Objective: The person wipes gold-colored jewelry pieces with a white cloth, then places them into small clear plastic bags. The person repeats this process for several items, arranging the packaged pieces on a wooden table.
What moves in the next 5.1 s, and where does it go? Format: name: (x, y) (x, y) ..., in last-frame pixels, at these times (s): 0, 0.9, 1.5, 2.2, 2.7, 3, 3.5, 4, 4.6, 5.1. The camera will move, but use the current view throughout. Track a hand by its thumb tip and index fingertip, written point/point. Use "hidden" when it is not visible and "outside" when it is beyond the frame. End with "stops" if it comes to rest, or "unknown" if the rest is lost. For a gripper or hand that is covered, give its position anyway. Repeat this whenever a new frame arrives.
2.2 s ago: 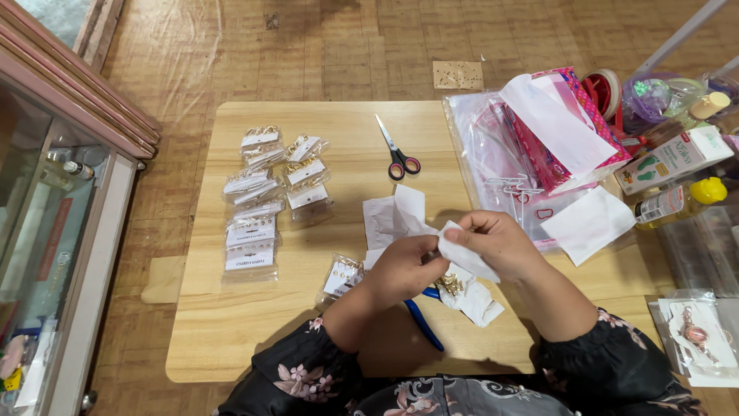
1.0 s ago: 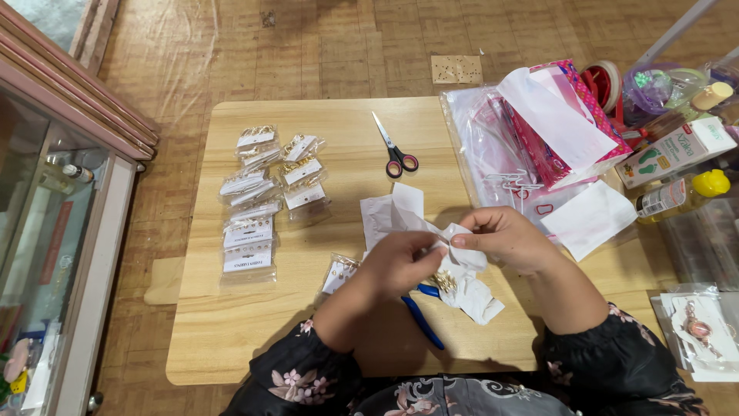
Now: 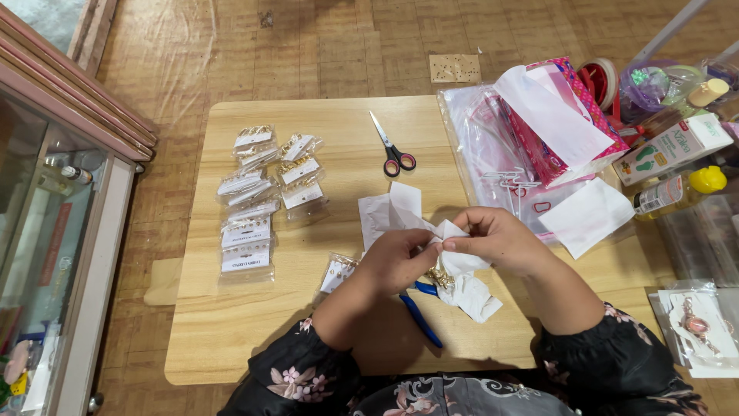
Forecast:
clear packet of gold earrings on a white card: (440, 268) (435, 256) (436, 254) (437, 254) (452, 274) (453, 272) (456, 274) (454, 270) (453, 256) (447, 234)
white wiping tissue: (458, 251) (459, 243) (456, 235) (456, 233) (460, 246) (465, 244) (456, 244) (462, 241) (476, 235) (492, 213)
left hand: (439, 248)/(435, 252) (435, 238)/(436, 240) (434, 235)/(432, 243) (435, 238)/(437, 236) (447, 259)/(449, 256) (447, 257)/(448, 256) (447, 263)/(444, 263) (447, 256)/(446, 258) (444, 249)/(445, 244) (436, 236)/(440, 234)
right hand: (450, 245)/(449, 241) (454, 238)/(453, 235) (448, 239)/(447, 224) (448, 237)/(446, 219) (448, 237)/(449, 238) (454, 226)/(453, 233) (445, 240)/(445, 239) (452, 238)/(453, 238) (467, 226)/(467, 231) (489, 193)/(481, 190)

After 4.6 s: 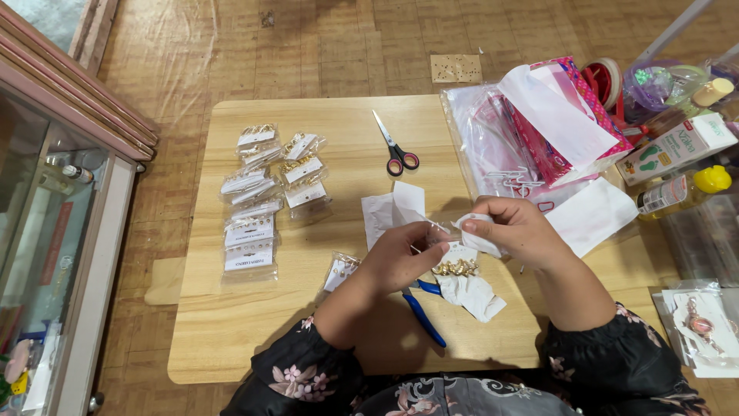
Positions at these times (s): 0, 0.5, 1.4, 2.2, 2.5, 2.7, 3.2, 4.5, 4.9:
clear packet of gold earrings on a white card: (455, 255) (450, 234) (432, 199) (452, 236) (456, 245) (455, 251) (453, 265) (420, 196) (432, 205)
white wiping tissue: (478, 235) (495, 213) (447, 228) (479, 241) (486, 249) (483, 251) (481, 265) (446, 223) (476, 207)
left hand: (446, 249)/(448, 244) (438, 236)/(443, 234) (414, 209)/(425, 208) (443, 238)/(448, 238) (446, 247)/(448, 246) (447, 250)/(449, 250) (448, 260)/(447, 261) (402, 206)/(412, 201) (409, 208)/(418, 203)
right hand: (470, 226)/(470, 231) (492, 193)/(483, 190) (426, 253)/(418, 233) (467, 213)/(456, 208) (469, 213)/(460, 214) (468, 215)/(463, 216) (450, 242)/(454, 243) (434, 253)/(421, 235) (512, 186)/(498, 174)

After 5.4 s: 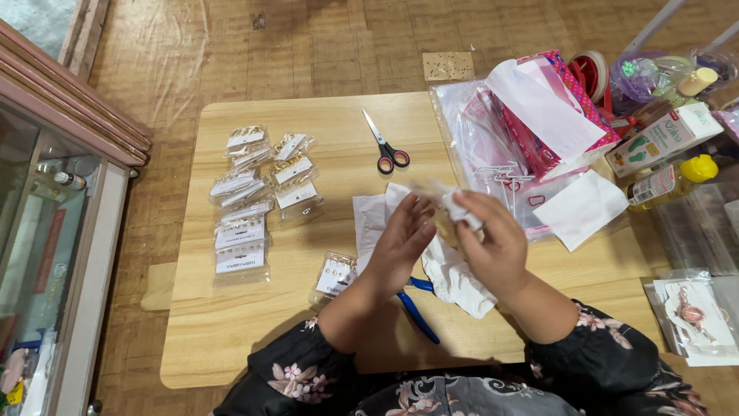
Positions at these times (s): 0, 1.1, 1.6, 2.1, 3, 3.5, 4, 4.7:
clear packet of gold earrings on a white card: (439, 201) (394, 236) (380, 225) (384, 217) (375, 216) (426, 217) (440, 228) (395, 211)
white wiping tissue: (463, 211) (416, 234) (407, 208) (420, 222) (469, 186) stops
flat creased white tissue: (375, 216) (375, 216) (375, 216) (375, 216) (419, 220) (413, 241) (450, 252) (401, 216)
crumpled white tissue: (461, 284) (461, 284) (461, 284) (461, 284) (461, 284) (461, 284) (461, 284) (474, 257)
left hand: (424, 222)/(418, 189) (356, 203)/(422, 193) (330, 200)/(393, 181) (333, 197)/(392, 185) (348, 219)/(378, 176) (365, 208)/(366, 165) (407, 209)/(442, 213) (355, 194)/(405, 184)
right hand: (458, 223)/(459, 197) (412, 295)/(395, 249) (411, 274)/(397, 246) (444, 233)/(430, 218) (467, 199)/(453, 193) (445, 220)/(425, 199) (460, 229)/(454, 203) (470, 258)/(450, 246)

